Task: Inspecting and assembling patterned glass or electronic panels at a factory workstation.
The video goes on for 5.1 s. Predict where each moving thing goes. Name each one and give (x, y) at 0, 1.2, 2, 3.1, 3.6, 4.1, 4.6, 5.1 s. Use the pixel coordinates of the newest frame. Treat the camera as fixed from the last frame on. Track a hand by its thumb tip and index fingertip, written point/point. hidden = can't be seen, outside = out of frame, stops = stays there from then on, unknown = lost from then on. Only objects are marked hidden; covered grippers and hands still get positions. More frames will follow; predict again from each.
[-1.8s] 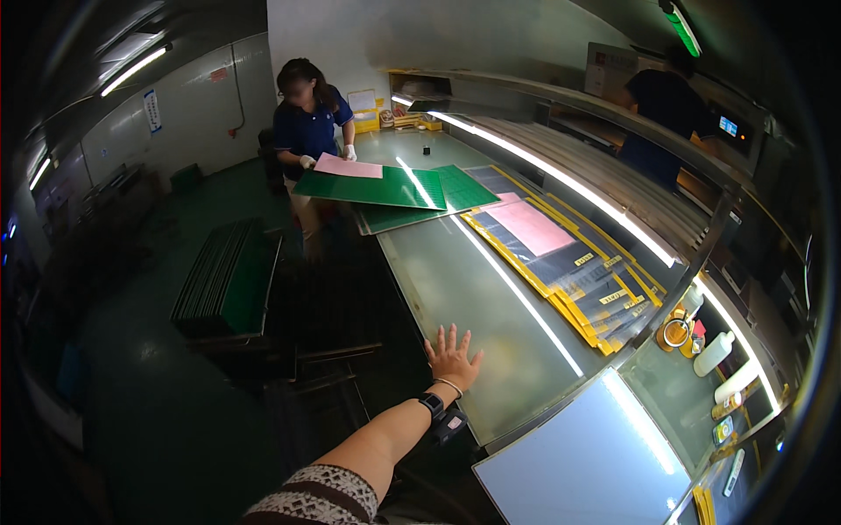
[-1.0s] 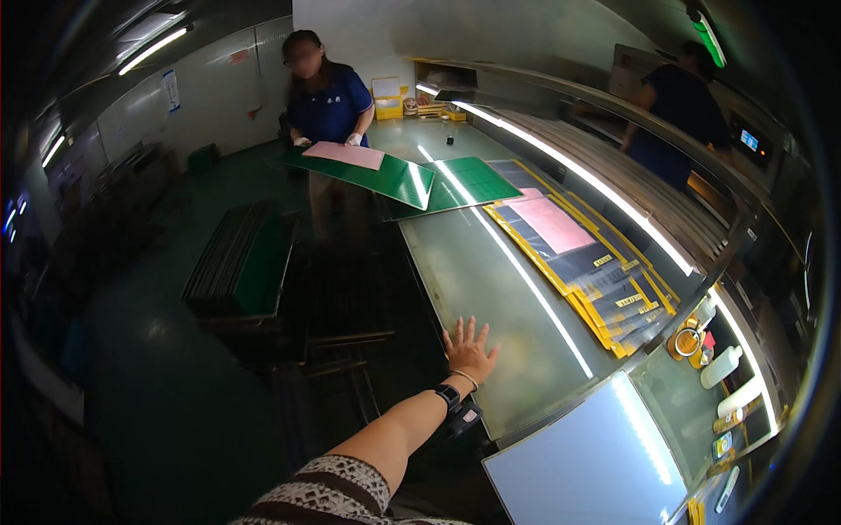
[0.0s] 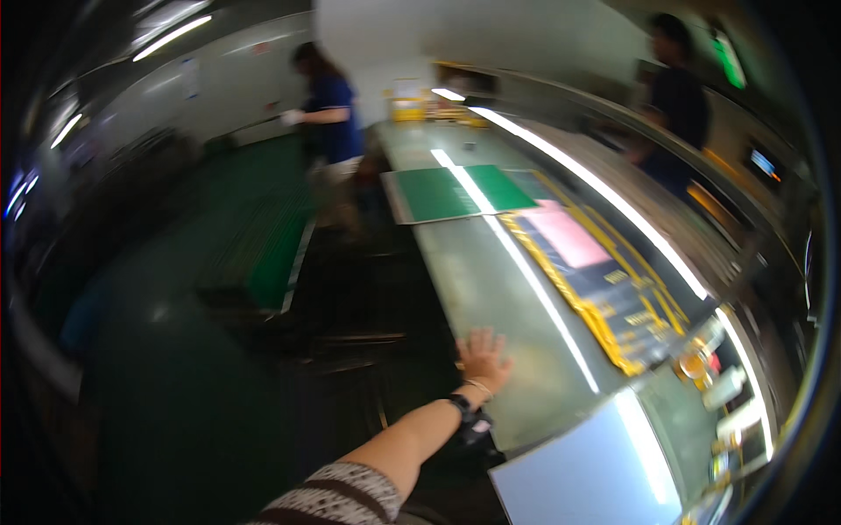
white thermos bottle: (738, 420) (738, 420) (729, 418) (725, 445) hidden hidden (725, 445) (727, 447)
left hand: (512, 361)/(504, 338) (491, 358)/(483, 336) (476, 356)/(470, 335) unknown

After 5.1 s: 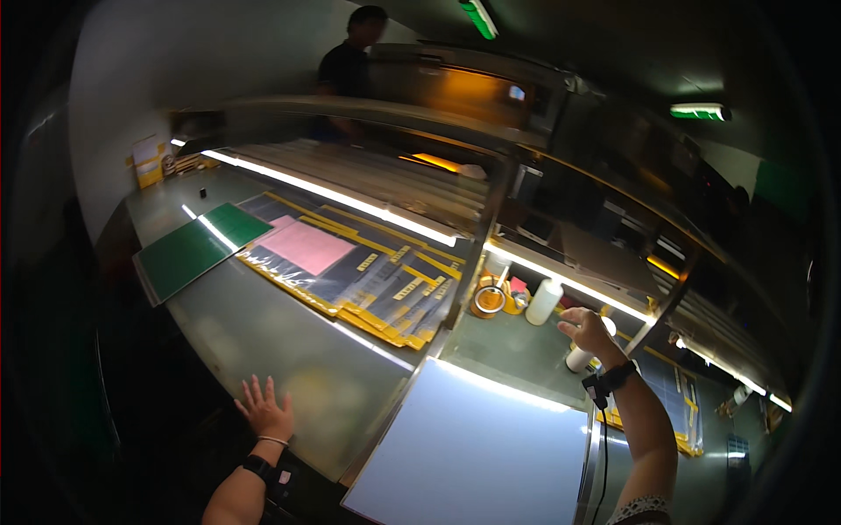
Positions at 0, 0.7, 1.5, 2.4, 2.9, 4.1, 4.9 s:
white rigid panel: hidden (404, 180) (241, 403) (248, 410) (241, 414) (272, 367) (272, 367)
transparent patterned film: hidden (394, 179) (241, 403) (246, 411) (285, 283) (462, 474) (505, 478)
left hand: (287, 399)/(268, 379) (304, 400)/(281, 380) (204, 437)/(218, 429) (197, 454)/(220, 440) (202, 460)/(208, 454) (303, 491)/(301, 491) (410, 384)/(410, 388)
right hand: (561, 327)/(567, 314) (411, 217)/(408, 210) (370, 427)/(341, 418) (288, 473)/(280, 472) (476, 267)/(460, 247) outside outside

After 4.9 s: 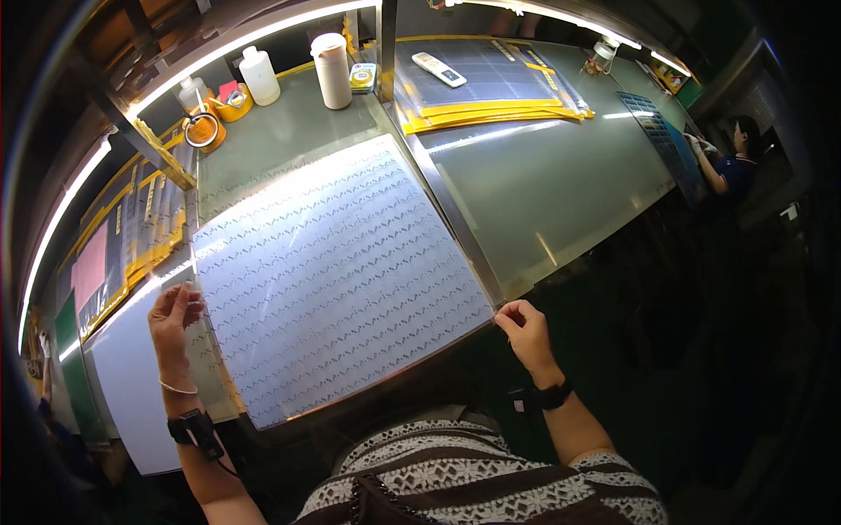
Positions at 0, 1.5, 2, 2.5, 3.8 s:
transparent patterned film: (339, 282) (321, 280) (322, 279) (316, 279) (312, 288)
left hand: (182, 288)/(188, 289) (208, 251)/(210, 234) (210, 253)/(209, 232) (200, 252)/(187, 243) (213, 293)/(215, 283)
right hand: (500, 318)/(503, 316) (509, 314)/(513, 313) (509, 316)/(514, 314) (510, 314)/(513, 313) (515, 299)/(519, 300)

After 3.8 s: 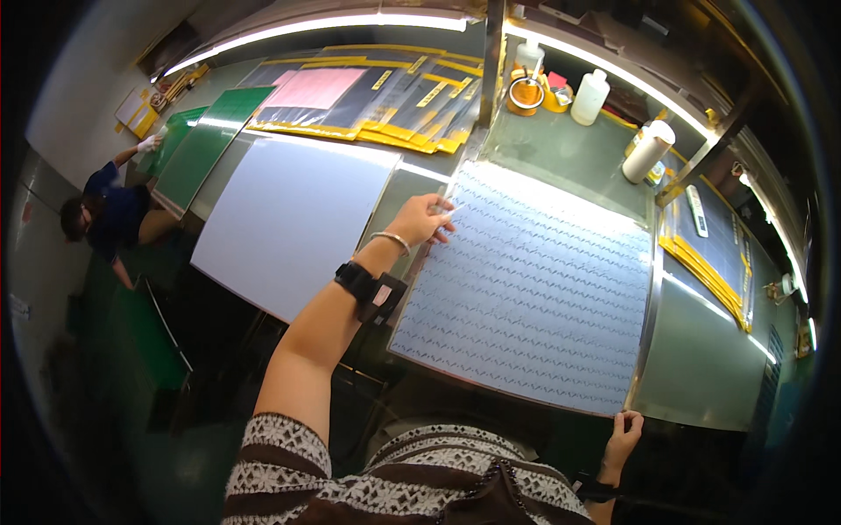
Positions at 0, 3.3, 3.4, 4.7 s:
transparent patterned film: (528, 289) (538, 302) (536, 302) (551, 308)
left hand: (449, 217)/(454, 210) (413, 211)/(421, 204) (413, 214)/(420, 207) (438, 183)/(441, 182)
right hand: (622, 416)/(623, 418) (622, 429)/(603, 418) (613, 429)/(599, 421) (608, 427)/(612, 430)

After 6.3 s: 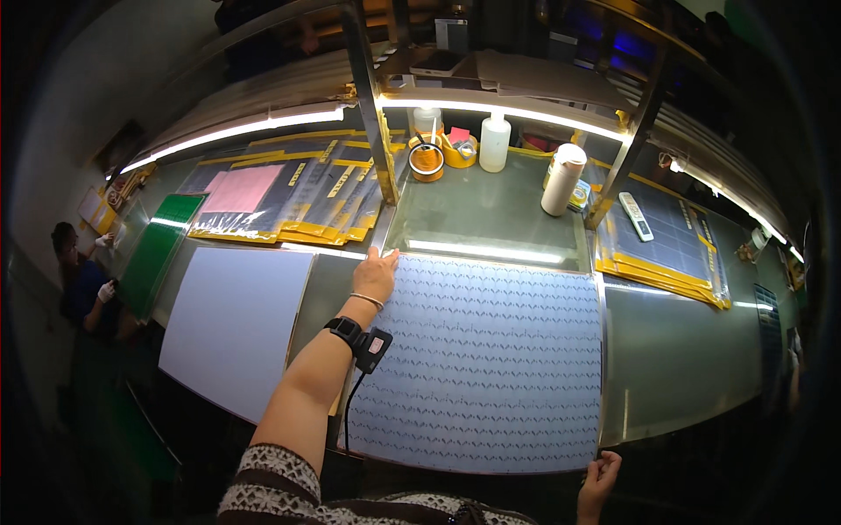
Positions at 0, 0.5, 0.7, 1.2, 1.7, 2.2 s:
transparent patterned film: (480, 362) (493, 368) stops
right hand: (596, 466)/(604, 456) (609, 380)/(605, 354) (607, 317)/(601, 293) (599, 301)/(606, 297) (608, 292)/(613, 295) (597, 343)/(615, 308)

